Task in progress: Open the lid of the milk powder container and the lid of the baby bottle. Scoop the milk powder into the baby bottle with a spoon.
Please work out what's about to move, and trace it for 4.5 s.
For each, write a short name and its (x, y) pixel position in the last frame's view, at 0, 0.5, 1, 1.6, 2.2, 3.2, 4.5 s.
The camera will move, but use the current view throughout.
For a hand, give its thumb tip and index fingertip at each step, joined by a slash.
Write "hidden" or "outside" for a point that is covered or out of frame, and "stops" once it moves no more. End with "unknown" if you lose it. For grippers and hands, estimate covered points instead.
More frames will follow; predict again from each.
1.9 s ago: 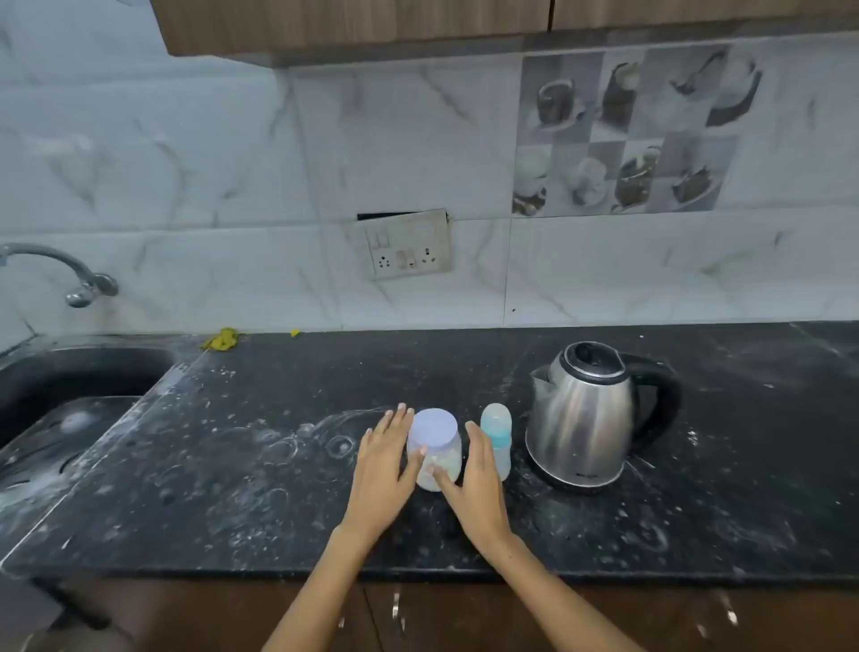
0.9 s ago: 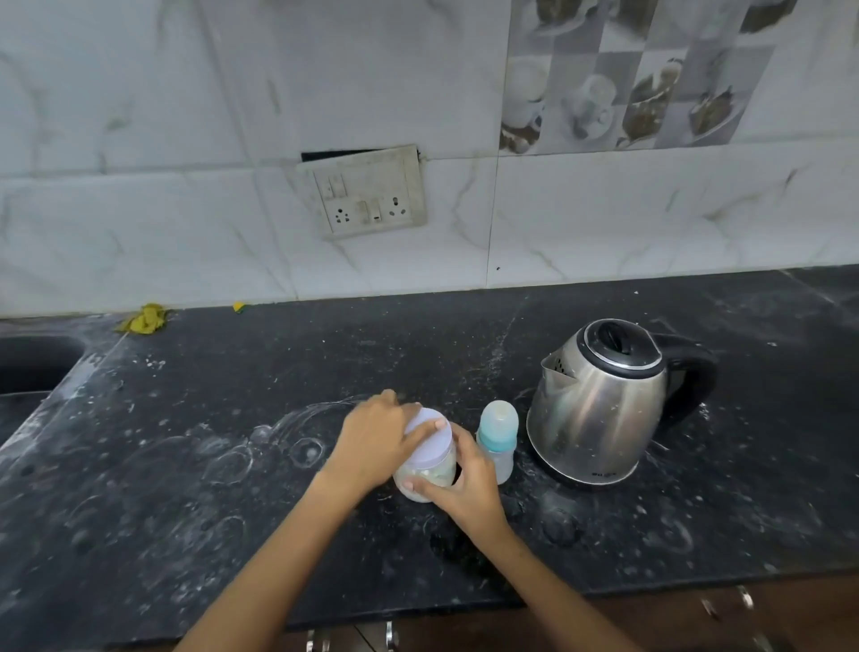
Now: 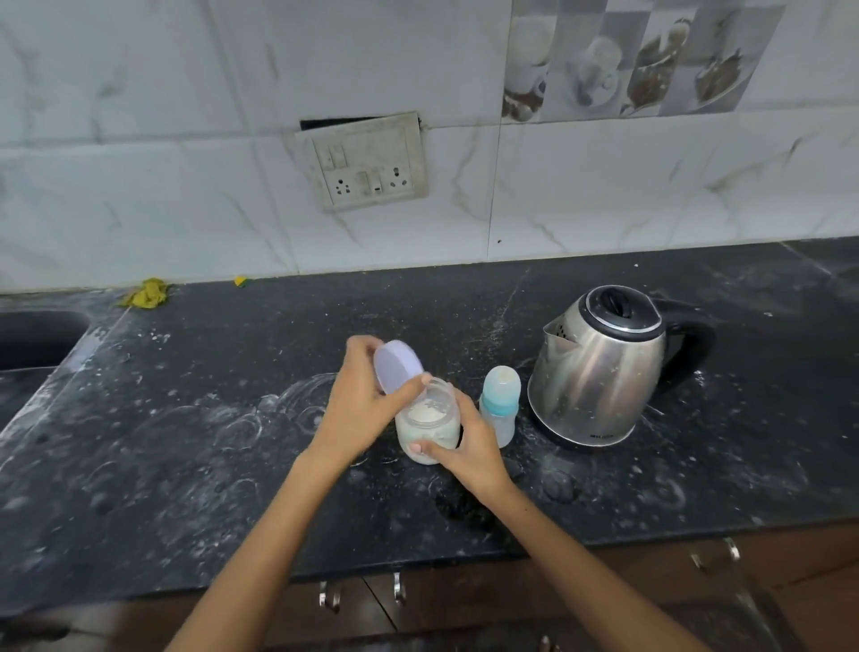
round lavender jar lid: (399, 368) (401, 505) (408, 509) stops
blue baby bottle cap with clear dome: (501, 390) (501, 390) (500, 388) (508, 375) (500, 373) (489, 497) (488, 499)
left hand: (431, 376)/(388, 348) (421, 537)/(386, 491) (476, 427)/(460, 389) (508, 396)/(521, 349) (514, 390)/(508, 348) (503, 524)/(502, 464) (454, 466)/(426, 395)
right hand: (412, 445)/(439, 390) (473, 467)/(486, 436) (479, 416)/(504, 388) (497, 419)/(494, 388) (475, 412)/(514, 404) (518, 472)/(516, 452) (443, 432)/(447, 440)

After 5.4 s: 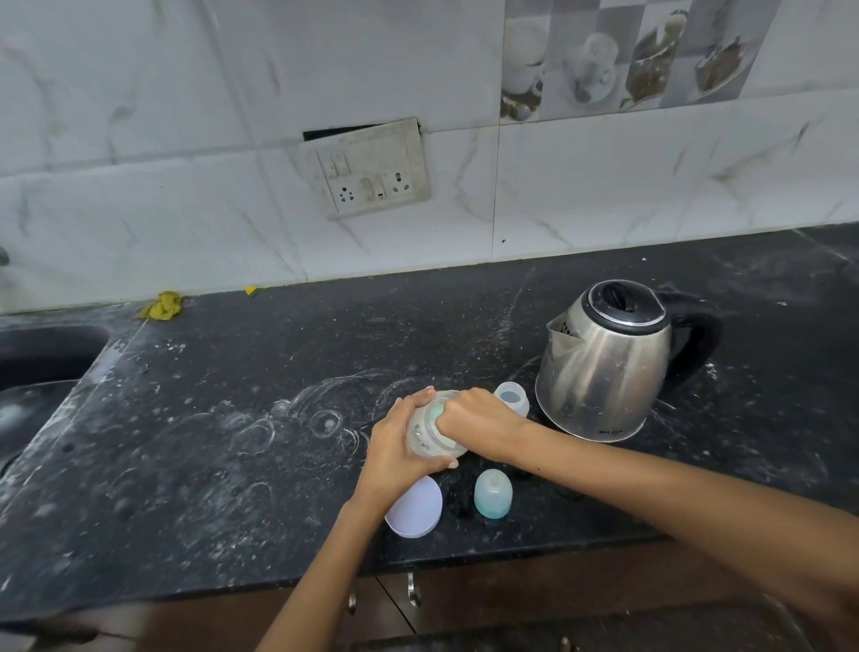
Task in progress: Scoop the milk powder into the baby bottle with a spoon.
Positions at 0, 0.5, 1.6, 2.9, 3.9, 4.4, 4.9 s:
clear baby bottle: (510, 403) (510, 403) (510, 403) (510, 403) (525, 406) (527, 412) (520, 414)
small light blue scoop: hidden hidden (454, 412) (534, 380) (546, 395) (543, 399) (527, 400)
left hand: (461, 467)/(435, 395) (459, 467)/(435, 396) (457, 461)/(426, 396) (522, 426)/(480, 370) (530, 423)/(501, 371) (538, 431)/(509, 381) (530, 428)/(516, 393)
right hand: (467, 414)/(458, 423) (462, 437)/(465, 449) (483, 412)/(474, 405) (562, 390)/(561, 385) (573, 403)/(571, 397) (560, 393)/(557, 392) (549, 417)/(534, 413)

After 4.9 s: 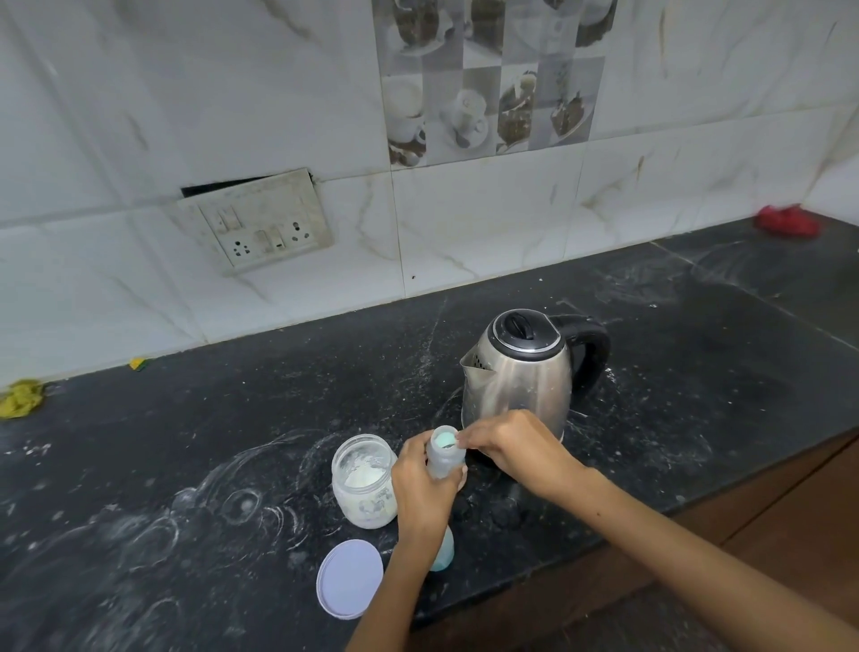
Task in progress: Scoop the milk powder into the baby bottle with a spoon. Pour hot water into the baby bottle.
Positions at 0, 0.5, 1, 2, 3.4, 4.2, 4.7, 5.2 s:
clear baby bottle: (446, 458) (450, 457) (450, 457) (451, 456) (451, 468) (456, 444) (462, 440) (473, 428)
small light blue scoop: (452, 440) (457, 439) (456, 438) (456, 437) (364, 476) stops
steel electric kettle with black handle: (519, 380) (519, 380) (519, 380) (519, 380) (519, 380) (519, 380) (529, 388) (577, 379)
left hand: (461, 466)/(442, 433) (464, 463)/(448, 434) (466, 466)/(445, 437) (477, 457)/(433, 424) (439, 483)/(414, 443) (475, 451)/(447, 422) (483, 447)/(453, 418) (491, 441)/(471, 405)
right hand: (476, 453)/(461, 451) (483, 453)/(464, 447) (479, 440)/(461, 433) (480, 453)/(473, 451) (464, 437)/(458, 432) (586, 349)/(589, 319) (567, 355)/(552, 318) (591, 344)/(576, 307)

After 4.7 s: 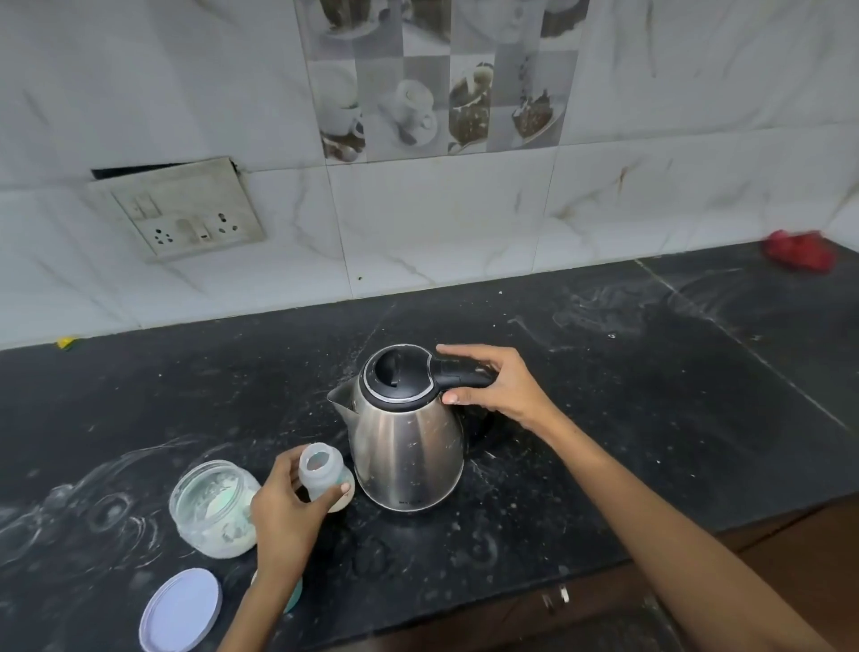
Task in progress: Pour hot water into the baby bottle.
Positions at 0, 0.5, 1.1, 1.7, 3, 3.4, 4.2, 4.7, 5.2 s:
clear baby bottle: (326, 477) (342, 464) (337, 476) (320, 482) (318, 483) stops
steel electric kettle with black handle: (405, 430) (437, 435) (429, 439) (418, 442) stops
left hand: (347, 488)/(318, 453) (361, 481)/(341, 440) (354, 496)/(339, 450) (339, 501)/(325, 456) (336, 504)/(320, 458) (336, 503)/(320, 457) stops
right hand: (449, 400)/(444, 354) (454, 398)/(451, 351) (408, 406)/(405, 356) (380, 413)/(379, 363) (377, 410)/(379, 365) (374, 411)/(376, 368) (365, 407)/(369, 367) stops

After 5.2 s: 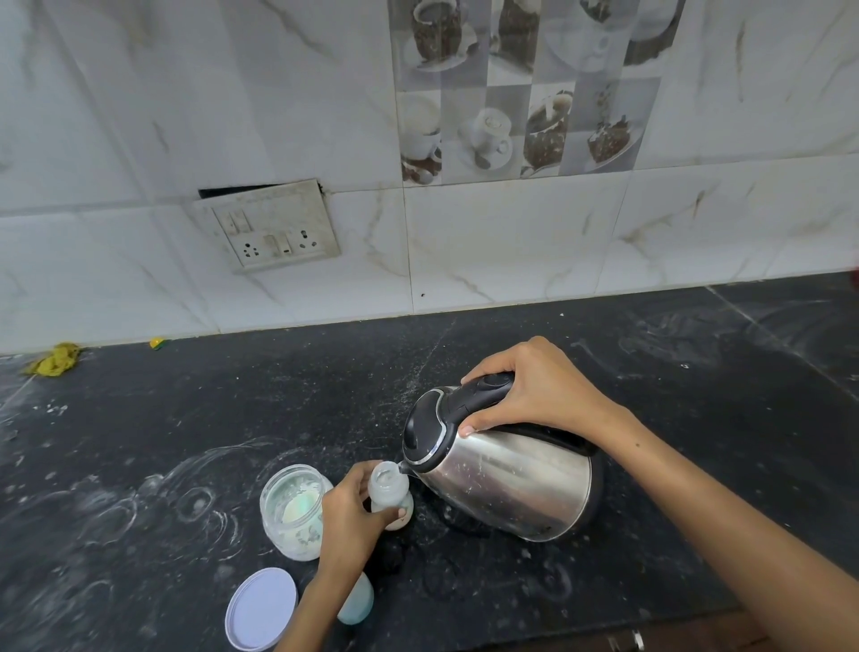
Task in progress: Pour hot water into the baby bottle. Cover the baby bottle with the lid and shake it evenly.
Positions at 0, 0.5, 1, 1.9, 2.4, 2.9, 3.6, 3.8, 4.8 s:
clear baby bottle: (391, 495) (396, 494) (408, 481) (406, 540) (404, 567) (394, 577) stops
blue baby bottle cap with clear dome: (356, 601) (356, 601) (356, 601) hidden hidden (356, 591) (397, 544) (456, 527) (409, 536)
steel electric kettle with black handle: (498, 464) (504, 464) (522, 450) (514, 451) stops
left hand: (403, 517)/(389, 471) (408, 515)/(393, 469) (419, 498)/(405, 455) (420, 553)/(397, 503) (420, 589)/(387, 518) (361, 616)/(351, 549) (376, 567)/(348, 491) (386, 577)/(349, 514) (420, 577)/(404, 539)
right hand: (456, 427)/(457, 387) (472, 427)/(471, 385) (549, 414)/(561, 378) (552, 484)/(552, 467) (463, 565)/(461, 549) (438, 621)/(431, 605) (376, 576)/(402, 509) (431, 552)/(459, 484) (393, 570)/(387, 518)

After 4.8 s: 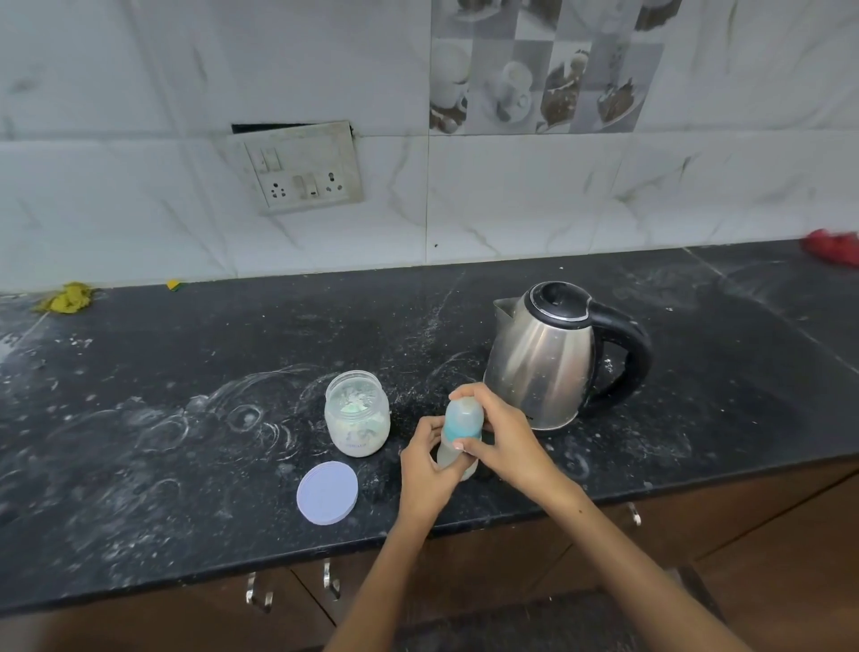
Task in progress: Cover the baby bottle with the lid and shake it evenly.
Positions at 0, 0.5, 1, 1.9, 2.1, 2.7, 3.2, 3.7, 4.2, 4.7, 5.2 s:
clear baby bottle: (458, 454) (458, 455) (459, 453) (466, 439) (466, 438) (477, 435) (474, 412) (477, 422) (486, 417) (489, 431) (499, 414)
blue baby bottle cap with clear dome: (463, 421) (463, 420) (466, 420) (486, 396) (483, 389) (491, 381) (478, 350) (465, 351) (475, 349) (472, 369) (527, 357)
left hand: (477, 448)/(458, 424) (473, 456)/(457, 429) (486, 461)/(456, 425) (493, 441)/(477, 408) (492, 434)/(476, 398) (502, 427)/(487, 404) (488, 392)/(482, 362) (468, 380)/(463, 312) (482, 374)/(471, 320) (483, 367)/(470, 343) (455, 400)/(455, 366)
right hand: (454, 444)/(449, 401) (444, 456)/(452, 388) (454, 447)/(460, 399) (456, 416)/(479, 381) (486, 430)/(471, 376) (455, 398)/(476, 383) (460, 415)/(479, 369) (471, 413)/(462, 383) (474, 405)/(468, 383) (466, 416)/(468, 390) (501, 399)/(536, 329)

